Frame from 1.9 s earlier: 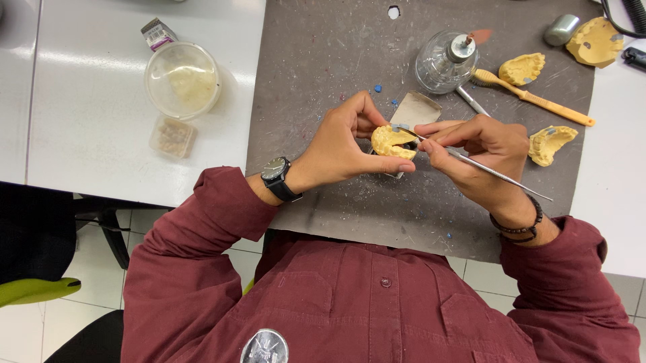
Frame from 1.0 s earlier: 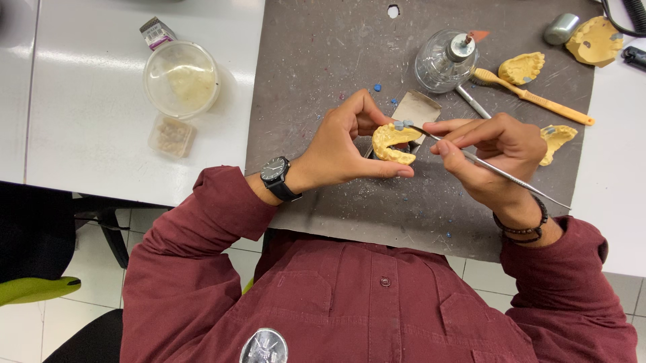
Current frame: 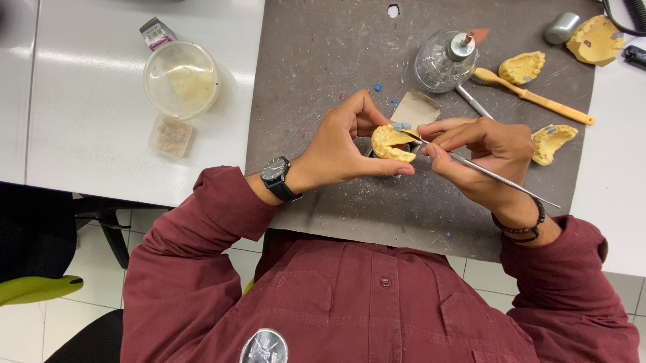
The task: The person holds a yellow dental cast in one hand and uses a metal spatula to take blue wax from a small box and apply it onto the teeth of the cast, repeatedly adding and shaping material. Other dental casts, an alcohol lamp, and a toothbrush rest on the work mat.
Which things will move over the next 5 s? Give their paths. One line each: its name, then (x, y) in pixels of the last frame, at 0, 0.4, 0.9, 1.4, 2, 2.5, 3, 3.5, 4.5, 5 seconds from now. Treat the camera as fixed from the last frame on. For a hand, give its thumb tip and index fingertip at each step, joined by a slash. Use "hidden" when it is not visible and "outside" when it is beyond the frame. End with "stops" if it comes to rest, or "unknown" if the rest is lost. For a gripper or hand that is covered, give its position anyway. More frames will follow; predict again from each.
yellow horseshoe-shaped dental cast: (392, 142) (389, 144) (390, 145) (390, 145) (388, 146) (387, 147) (384, 141) (374, 141) (396, 145) (400, 145)
thin metal wax spatula: (479, 169) (480, 170) (477, 169) (480, 168) (475, 168) (475, 169) (517, 160) (460, 163) (482, 153) (500, 141)
left hand: (402, 173)/(381, 126) (401, 170)/(379, 128) (400, 172)/(380, 129) (400, 172)/(379, 129) (399, 173)/(378, 130) (397, 173)/(377, 130) (396, 176)/(386, 104) (402, 172)/(391, 108) (394, 170)/(379, 128) (382, 165)/(404, 118)
right hand: (431, 145)/(442, 148) (429, 147)/(443, 150) (428, 144)/(441, 147) (431, 142)/(446, 146) (426, 143)/(439, 148) (425, 145)/(440, 149) (486, 140)/(465, 127) (405, 160)/(420, 139) (419, 136)/(434, 114) (498, 118)/(463, 99)

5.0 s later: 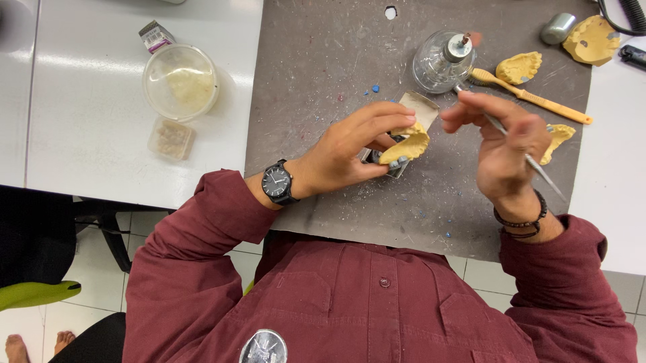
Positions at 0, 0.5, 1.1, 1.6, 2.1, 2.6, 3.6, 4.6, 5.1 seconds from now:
yellow horseshoe-shaped dental cast: (407, 145) (390, 118) (389, 117) (388, 118) (388, 118) (388, 120) (395, 138) stops
thin metal wax spatula: (510, 140) (495, 113) (493, 101) (491, 102) (502, 104) (477, 169) (469, 196) stops
left hand: (388, 165)/(412, 118) (390, 144)/(382, 99) (389, 144)/(378, 100) (389, 147)/(378, 103) (390, 146)/(380, 102) (389, 144)/(386, 106) (388, 150)/(398, 122) stops
right hand: (507, 117)/(471, 98) (479, 90)/(489, 90) (478, 85)/(485, 78) (474, 85)/(484, 80) (485, 80)/(492, 72) (439, 150)/(447, 145) (422, 164)/(438, 169) stops

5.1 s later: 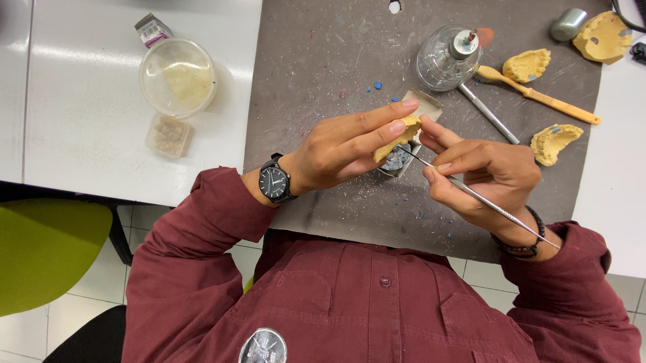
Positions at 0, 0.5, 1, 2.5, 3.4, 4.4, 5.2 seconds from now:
yellow horseshoe-shaped dental cast: (398, 139) (397, 139) (397, 140) (394, 142) (394, 142) (374, 108) (342, 72)
thin metal wax spatula: (477, 197) (478, 198) (476, 196) (475, 199) (477, 201) (486, 166) (420, 183)
left hand: (392, 147)/(402, 126) (392, 149)/(401, 127) (392, 149)/(401, 129) (388, 150)/(398, 129) (389, 151)/(396, 131) (368, 135)/(363, 71) (345, 101)/(313, 35)
right hand: (427, 166)/(443, 169) (428, 167)/(443, 170) (425, 167)/(440, 168) (426, 167)/(440, 169) (429, 166)/(444, 169) (459, 123)/(477, 124) (386, 175)/(386, 155)

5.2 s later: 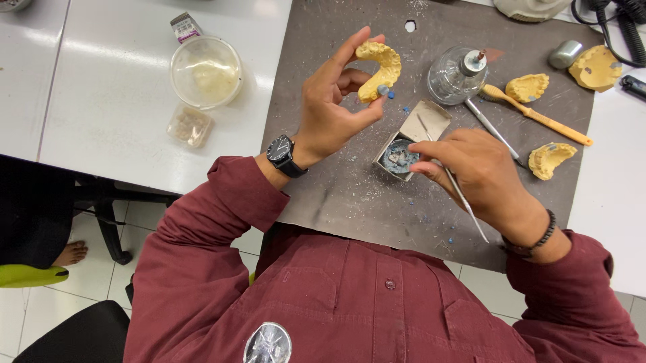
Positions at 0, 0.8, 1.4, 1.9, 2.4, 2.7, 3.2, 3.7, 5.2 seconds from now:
yellow horseshoe-shaped dental cast: (383, 71) (379, 78) (381, 77) (376, 73) (345, 50) (338, 46) (349, 65) (362, 82) (370, 111)
thin metal wax spatula: (452, 179) (440, 182) (440, 182) (440, 182) (440, 182) (440, 182) (436, 178) (583, 120) (484, 127)
left hand: (381, 99)/(362, 33) (374, 106)/(359, 42) (376, 104)/(364, 38) (372, 101)/(353, 34) (355, 77)/(311, 15) (349, 75)/(304, 5) (352, 90)/(320, 26) (360, 111)/(342, 39) (359, 128)/(364, 78)
right hand: (416, 172)/(418, 152) (399, 170)/(404, 162) (399, 166)/(413, 158) (402, 164)/(407, 158) (357, 95)/(371, 91) (391, 112)/(391, 98) (446, 185)/(437, 174) (567, 116)/(579, 110) (473, 101)/(478, 103)

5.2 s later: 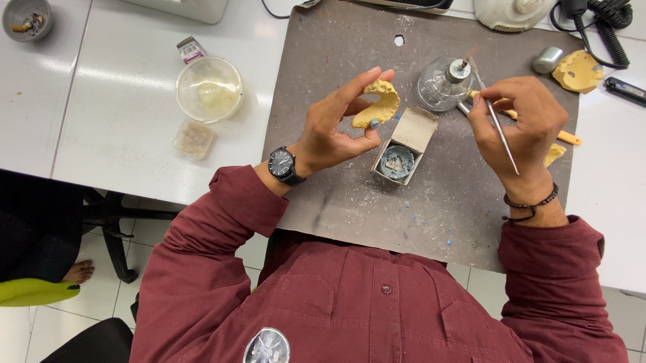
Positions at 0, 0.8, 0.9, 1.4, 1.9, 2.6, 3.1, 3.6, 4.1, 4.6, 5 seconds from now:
yellow horseshoe-shaped dental cast: (381, 104) (380, 109) (379, 109) (378, 110) (381, 112) (389, 128) stops
thin metal wax spatula: (494, 115) (487, 116) (487, 116) (485, 116) (487, 123) (440, 186) stops
left hand: (369, 123)/(375, 69) (372, 129)/(375, 73) (371, 129)/(373, 73) (370, 129)/(377, 78) (372, 132)/(380, 79) (378, 151)/(391, 95) (379, 149)/(388, 96) (378, 147)/(387, 97) stops
right hand: (481, 93)/(485, 95) (475, 94)/(478, 92) (474, 94)/(476, 92) (474, 94)/(475, 91) (463, 92)/(472, 90) (402, 164)/(411, 159) (401, 161)/(410, 159) stops

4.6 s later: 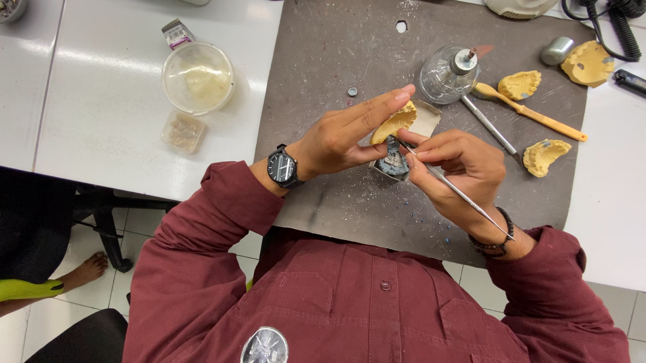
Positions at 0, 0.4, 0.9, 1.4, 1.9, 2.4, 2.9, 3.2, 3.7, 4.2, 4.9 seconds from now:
yellow horseshoe-shaped dental cast: (397, 121) (397, 121) (396, 120) (395, 120) (393, 124) (393, 124) (392, 122) (393, 122) (392, 122) (392, 121) (381, 118)
thin metal wax spatula: (452, 187) (452, 187) (452, 186) (451, 188) (451, 191) (451, 192) (452, 190) (452, 190) (452, 191) (451, 189) (514, 123)
left hand: (388, 147)/(405, 96) (387, 146)/(403, 95) (386, 145)/(404, 95) (386, 143)/(400, 90) (383, 144)/(401, 90) (384, 145)/(400, 91) (385, 144)/(399, 90) (384, 144)/(400, 90) (384, 144)/(398, 89) (383, 144)/(398, 89) (370, 144)/(384, 78)
right hand: (410, 157)/(420, 157) (407, 158)/(419, 159) (408, 157)/(418, 157) (407, 159)/(419, 159) (408, 160)/(419, 161) (406, 162)/(417, 163) (406, 160)/(417, 160) (406, 159)/(418, 159) (405, 159)/(416, 161) (406, 159)/(417, 160) (497, 92)/(498, 92)

